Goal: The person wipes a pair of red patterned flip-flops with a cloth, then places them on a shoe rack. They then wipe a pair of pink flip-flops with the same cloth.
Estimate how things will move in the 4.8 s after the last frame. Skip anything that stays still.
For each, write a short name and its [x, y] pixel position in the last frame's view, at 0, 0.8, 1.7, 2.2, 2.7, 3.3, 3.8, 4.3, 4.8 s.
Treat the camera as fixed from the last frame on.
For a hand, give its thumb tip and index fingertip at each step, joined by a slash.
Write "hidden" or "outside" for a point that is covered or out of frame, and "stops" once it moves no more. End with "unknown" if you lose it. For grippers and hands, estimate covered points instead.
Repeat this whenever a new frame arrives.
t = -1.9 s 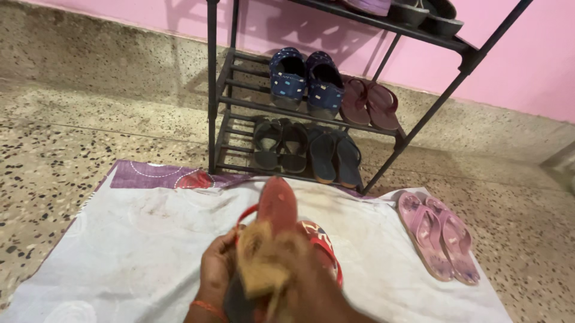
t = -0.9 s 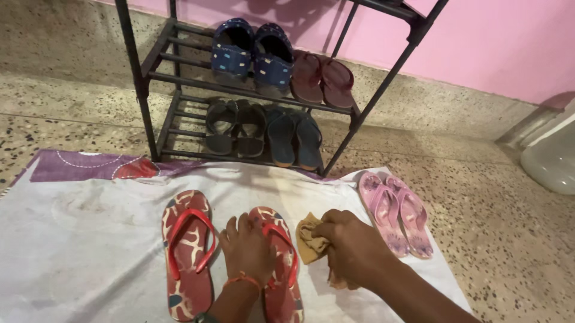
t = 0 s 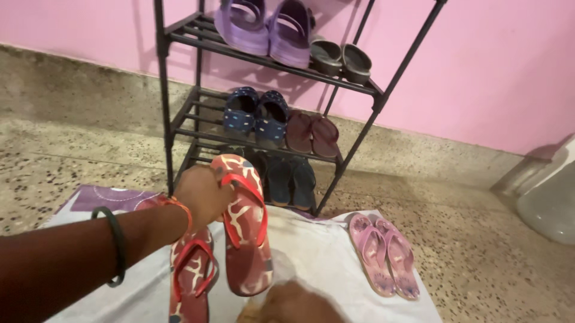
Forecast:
red patterned flip-flop: [191, 274] [191, 274] [191, 274] [191, 274] [191, 274] [191, 274] [186, 273] [182, 267] [185, 260]
red patterned flip-flop: [244, 224] [215, 206] [213, 208] [223, 228] [222, 260] [228, 275] [227, 275] [222, 271] [228, 263]
tan wiping cloth: [254, 312] [246, 202] [281, 273] [247, 234] [302, 240] [294, 264] [283, 272] [283, 264] [283, 264]
left hand: [224, 193]/[216, 203] [221, 193]/[219, 180] [208, 191]/[218, 178] [217, 200]/[229, 196] [216, 238]/[220, 230] [226, 249]/[227, 238] [202, 236]/[199, 235] [183, 253]/[180, 242] [167, 273]/[166, 265]
right hand: [279, 322]/[267, 306] [252, 228]/[242, 200] [286, 255]/[270, 235] [262, 232]/[244, 215] [316, 232]/[305, 221] [305, 258]/[295, 248] [289, 272]/[284, 255] [230, 276]/[236, 272] [208, 269]/[219, 267]

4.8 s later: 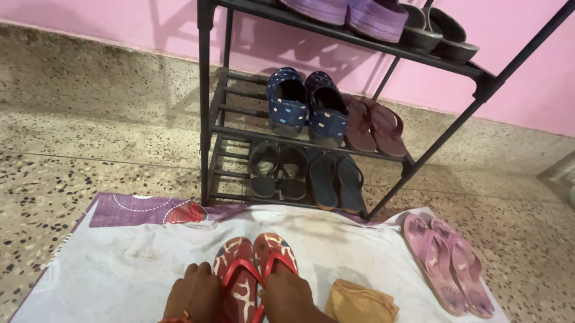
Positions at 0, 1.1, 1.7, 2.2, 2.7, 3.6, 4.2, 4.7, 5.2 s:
red patterned flip-flop: [236, 287] [235, 290] [236, 286] [232, 283] [234, 280] [242, 182] [235, 162] [232, 163] [233, 167]
red patterned flip-flop: [279, 283] [277, 283] [278, 279] [276, 278] [276, 276] [272, 188] [255, 173] [259, 172] [259, 170]
left hand: [215, 301]/[212, 290] [218, 312]/[212, 293] [222, 299]/[221, 279] [225, 298]/[218, 278] [216, 295]/[207, 288] [234, 181]/[224, 178] [237, 175]/[233, 167] [243, 170]/[235, 158] [247, 207]/[242, 178]
right hand: [260, 294]/[270, 290] [262, 295]/[270, 295] [255, 298]/[266, 293] [250, 296]/[262, 293] [253, 289]/[263, 285] [260, 171]/[273, 173] [265, 203]/[270, 180] [271, 198]/[267, 193] [273, 195]/[272, 188]

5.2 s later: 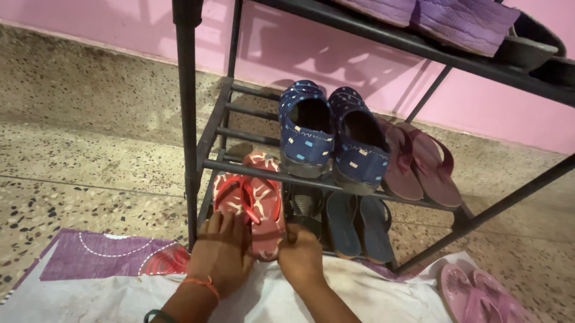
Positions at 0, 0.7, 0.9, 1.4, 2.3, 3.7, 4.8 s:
red patterned flip-flop: [230, 211] [226, 201] [227, 203] [225, 196] [226, 204] stops
red patterned flip-flop: [265, 206] [260, 199] [258, 201] [257, 193] [261, 196] [259, 206] [259, 206]
black striped sandal: [277, 205] [277, 205] [277, 205] [277, 205] [288, 212] stops
black striped sandal: [306, 212] [306, 212] [306, 212] [310, 210] [314, 215] [318, 214] [318, 214]
left hand: [247, 257]/[243, 218] [249, 240]/[243, 216] [262, 253]/[260, 230] [264, 224]/[257, 213] [262, 241]/[262, 223] [281, 256]/[292, 222] outside
right hand: [282, 240]/[280, 229] [271, 228]/[267, 224] [267, 232]/[263, 230] [288, 228]/[289, 233] [292, 229]/[297, 233] [316, 249]/[313, 252] outside

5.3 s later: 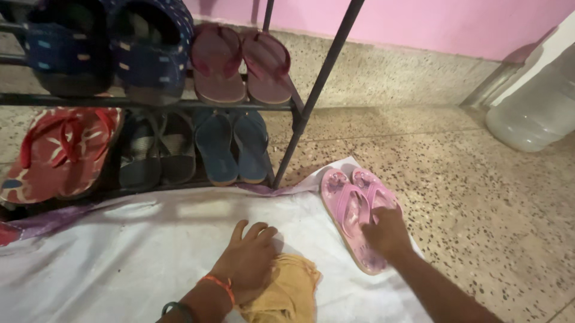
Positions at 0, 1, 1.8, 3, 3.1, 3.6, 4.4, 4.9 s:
tan wiping cloth: [283, 292] [288, 285] [186, 277] [261, 318] [263, 315] outside outside [257, 307]
pink flip-flop: [350, 221] [349, 232] [262, 292] outside stops
pink flip-flop: [382, 211] [380, 225] [304, 269] outside stops
left hand: [274, 271]/[269, 256] [271, 272]/[276, 257] [197, 220]/[183, 220] outside/[227, 282] outside/[226, 287] outside/[227, 285] outside/[218, 285] outside/[211, 285]
right hand: [362, 223]/[371, 213] [366, 213]/[374, 211] [278, 264]/[294, 268] outside outside outside outside/[289, 318] outside/[249, 316]

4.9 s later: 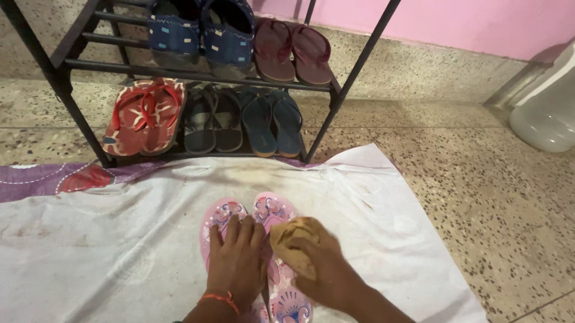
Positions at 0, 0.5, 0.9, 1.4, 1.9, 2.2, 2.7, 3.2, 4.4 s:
tan wiping cloth: [295, 242] [294, 206] [296, 227] [285, 225] [308, 201] [272, 202] [264, 197] [297, 209] [256, 293]
left hand: [262, 260]/[259, 222] [270, 277]/[261, 224] [272, 279]/[259, 228] [269, 277]/[259, 228] [271, 278]/[267, 234] [269, 279]/[264, 241] [267, 280]/[263, 239] [267, 282]/[258, 235] [220, 280]/[233, 238]
right hand: [298, 281]/[289, 247] [300, 232]/[297, 207] [301, 255]/[295, 221] [297, 252]/[285, 218] [327, 218]/[312, 201] [288, 221]/[269, 204] [281, 221]/[263, 203] [310, 225]/[305, 212] [271, 315]/[259, 297]

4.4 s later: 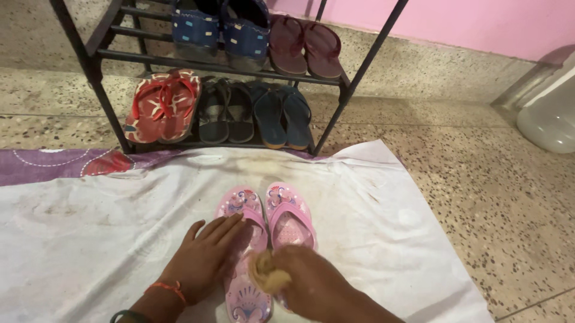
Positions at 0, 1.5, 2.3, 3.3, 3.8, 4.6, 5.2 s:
tan wiping cloth: [268, 272] [252, 250] [233, 212] [281, 220] [223, 175] [197, 211] [233, 205]
pink flip-flop: [244, 256] [244, 256] [244, 256] [215, 243] [220, 246] [213, 244] [213, 244]
left hand: [233, 260]/[245, 222] [239, 294]/[217, 227] [240, 287]/[211, 237] [220, 242]/[218, 212] [242, 277]/[236, 239] [234, 270]/[232, 235] [233, 268]/[211, 224]
right hand: [282, 293]/[271, 276] [263, 265]/[252, 247] [252, 237]/[233, 215] [288, 215]/[271, 204] [236, 186]/[219, 176] [223, 228]/[204, 213] [250, 222]/[236, 214]

